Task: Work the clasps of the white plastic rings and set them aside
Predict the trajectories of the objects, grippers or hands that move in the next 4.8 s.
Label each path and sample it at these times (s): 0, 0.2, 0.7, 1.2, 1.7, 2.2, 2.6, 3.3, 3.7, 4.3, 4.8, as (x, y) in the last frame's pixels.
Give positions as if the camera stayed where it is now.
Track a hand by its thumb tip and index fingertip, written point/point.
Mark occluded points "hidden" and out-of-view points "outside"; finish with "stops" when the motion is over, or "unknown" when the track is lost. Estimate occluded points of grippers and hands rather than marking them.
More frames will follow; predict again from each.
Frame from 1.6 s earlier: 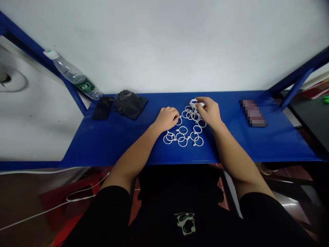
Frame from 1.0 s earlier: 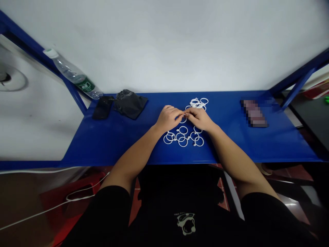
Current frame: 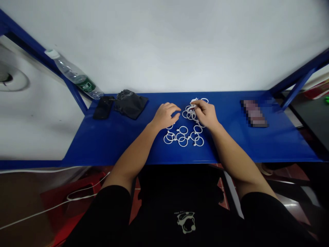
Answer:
white plastic ring: (192, 107) (200, 104) hidden hidden hidden hidden hidden hidden hidden hidden hidden
white plastic ring: (170, 126) (170, 125) (182, 118) (186, 119) (201, 104) hidden hidden hidden hidden hidden hidden
white plastic ring: hidden hidden hidden (161, 120) (163, 120) (181, 117) (184, 118) (206, 101) (200, 103) hidden hidden
white plastic ring: (198, 129) (198, 129) (198, 129) (198, 129) (198, 129) (198, 129) (198, 129) (198, 129) (190, 120) (182, 119) (191, 108)
left hand: (178, 113)/(180, 112) (171, 119)/(172, 119) (180, 115)/(178, 116) (186, 117)/(184, 118) (165, 112)/(166, 112) (179, 112)/(178, 114) (183, 113)/(181, 116) (191, 125)/(195, 125) (191, 123)/(192, 124) (182, 115)/(181, 117) (183, 120)/(181, 116)
right hand: (196, 108)/(189, 104) (202, 104)/(196, 99) (184, 115)/(181, 116) (189, 116)/(187, 119) (200, 105)/(195, 99) (186, 112)/(182, 110) (186, 114)/(184, 115) (204, 102)/(200, 96) (198, 104)/(194, 101) (185, 116)/(181, 117) (196, 108)/(191, 106)

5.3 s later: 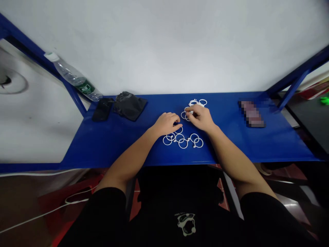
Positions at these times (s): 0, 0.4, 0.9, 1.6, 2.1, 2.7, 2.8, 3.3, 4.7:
white plastic ring: (178, 129) (180, 121) (180, 120) (193, 107) hidden hidden hidden hidden hidden
white plastic ring: (170, 136) (170, 136) (170, 136) (170, 136) (179, 125) (182, 121) (182, 122) (182, 122) hidden
white plastic ring: (167, 140) (167, 140) (167, 140) (167, 140) (167, 140) (167, 140) (167, 140) (167, 140) (177, 122)
left hand: (180, 125)/(178, 123) (179, 117)/(177, 118) (177, 117)/(181, 117) (174, 124)/(176, 122) (173, 121)/(174, 122) (178, 117)/(181, 115) (178, 117)/(181, 115) (178, 118)/(180, 117) (175, 119)/(175, 120)
right hand: (187, 113)/(184, 112) (181, 119)/(180, 119) (183, 118)/(184, 120) (190, 109)/(193, 112) (179, 120)/(181, 119) (182, 119)/(184, 120) (181, 119)/(184, 121) (180, 120)/(185, 123) (181, 118)/(181, 117)

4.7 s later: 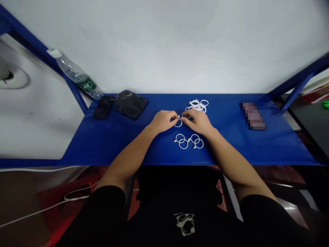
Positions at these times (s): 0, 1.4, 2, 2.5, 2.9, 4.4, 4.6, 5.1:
white plastic ring: (178, 122) (204, 104) hidden hidden hidden hidden hidden hidden
white plastic ring: (184, 144) (184, 144) (182, 124) (184, 124) (185, 122) hidden hidden hidden
white plastic ring: (180, 139) (180, 139) (180, 139) (180, 139) (180, 139) (186, 118) (191, 114) hidden
left hand: (176, 119)/(176, 120) (185, 140)/(186, 131) (181, 119)/(178, 122) (182, 122)/(178, 125) (185, 124)/(180, 123) (183, 117)/(179, 120) (188, 115)/(184, 118) (193, 137)/(193, 131)
right hand: (181, 118)/(181, 116) (204, 104)/(201, 99) (183, 119)/(181, 120) (186, 125)/(184, 124) (188, 121)/(184, 121) (189, 118)/(185, 120) (193, 111)/(188, 114) (205, 100)/(204, 95)

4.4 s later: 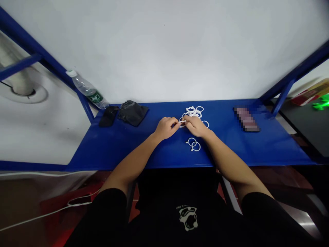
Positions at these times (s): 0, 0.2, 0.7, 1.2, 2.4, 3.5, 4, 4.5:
white plastic ring: (192, 142) (192, 142) (192, 142) (186, 132) (187, 122) (191, 112) hidden hidden
white plastic ring: (196, 146) (196, 146) (196, 146) (196, 146) (196, 146) (196, 146) (196, 146) (190, 125)
left hand: (180, 122)/(177, 125) (184, 120)/(181, 123) (190, 141)/(190, 136) (183, 128)/(184, 130) (186, 124)/(187, 121) (186, 127)/(190, 120) (195, 148)/(197, 143) (189, 125)/(189, 126)
right hand: (185, 122)/(182, 125) (188, 117)/(185, 120) (199, 106)/(198, 102) (188, 117)/(186, 116) (186, 120)/(187, 122) (194, 111)/(191, 113) (200, 110)/(198, 107) (191, 116)/(187, 116)

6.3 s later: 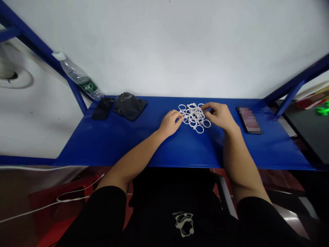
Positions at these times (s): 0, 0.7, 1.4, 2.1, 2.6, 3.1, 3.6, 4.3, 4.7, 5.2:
pile of white plastic rings: (194, 116) (194, 116) (191, 115) (188, 113) (188, 113) (188, 110) stops
white plastic ring: hidden hidden hidden hidden hidden hidden (192, 113) (186, 119) stops
left hand: (183, 118)/(182, 119) (185, 125)/(186, 119) (187, 130)/(187, 115) (185, 126)/(183, 111) (184, 125)/(177, 109) (183, 124)/(178, 111) (185, 124)/(181, 110) (180, 115)/(185, 111) (184, 118)/(186, 115) (183, 117)/(183, 119)
right hand: (205, 113)/(199, 110) (198, 120)/(192, 114) (194, 124)/(194, 106) (185, 120)/(187, 101) (194, 125)/(194, 105) (195, 115)/(190, 111) (191, 115)/(188, 117) (190, 119)/(184, 119) (188, 118)/(185, 119) (185, 119)/(183, 119)

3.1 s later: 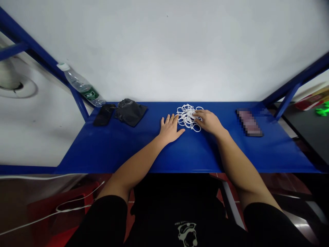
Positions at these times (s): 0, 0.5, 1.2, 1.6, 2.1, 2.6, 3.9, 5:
white plastic ring: hidden (192, 117) (186, 123) (187, 125) (186, 124) (186, 142) (183, 143) (183, 143)
white plastic ring: hidden hidden hidden hidden hidden (193, 121) (186, 124) (190, 144)
left hand: (184, 128)/(178, 115) (185, 128)/(181, 114) (180, 119)/(185, 116) (184, 122)/(186, 120) (183, 121)/(183, 123) (181, 136)/(181, 139) (185, 123)/(185, 123) (188, 140)/(191, 141)
right hand: (195, 119)/(190, 115) (191, 119)/(189, 121) (190, 123)/(184, 124) (188, 122)/(185, 123) (185, 123)/(183, 123) (190, 120)/(188, 118) (186, 125)/(184, 123) (194, 129)/(190, 129)

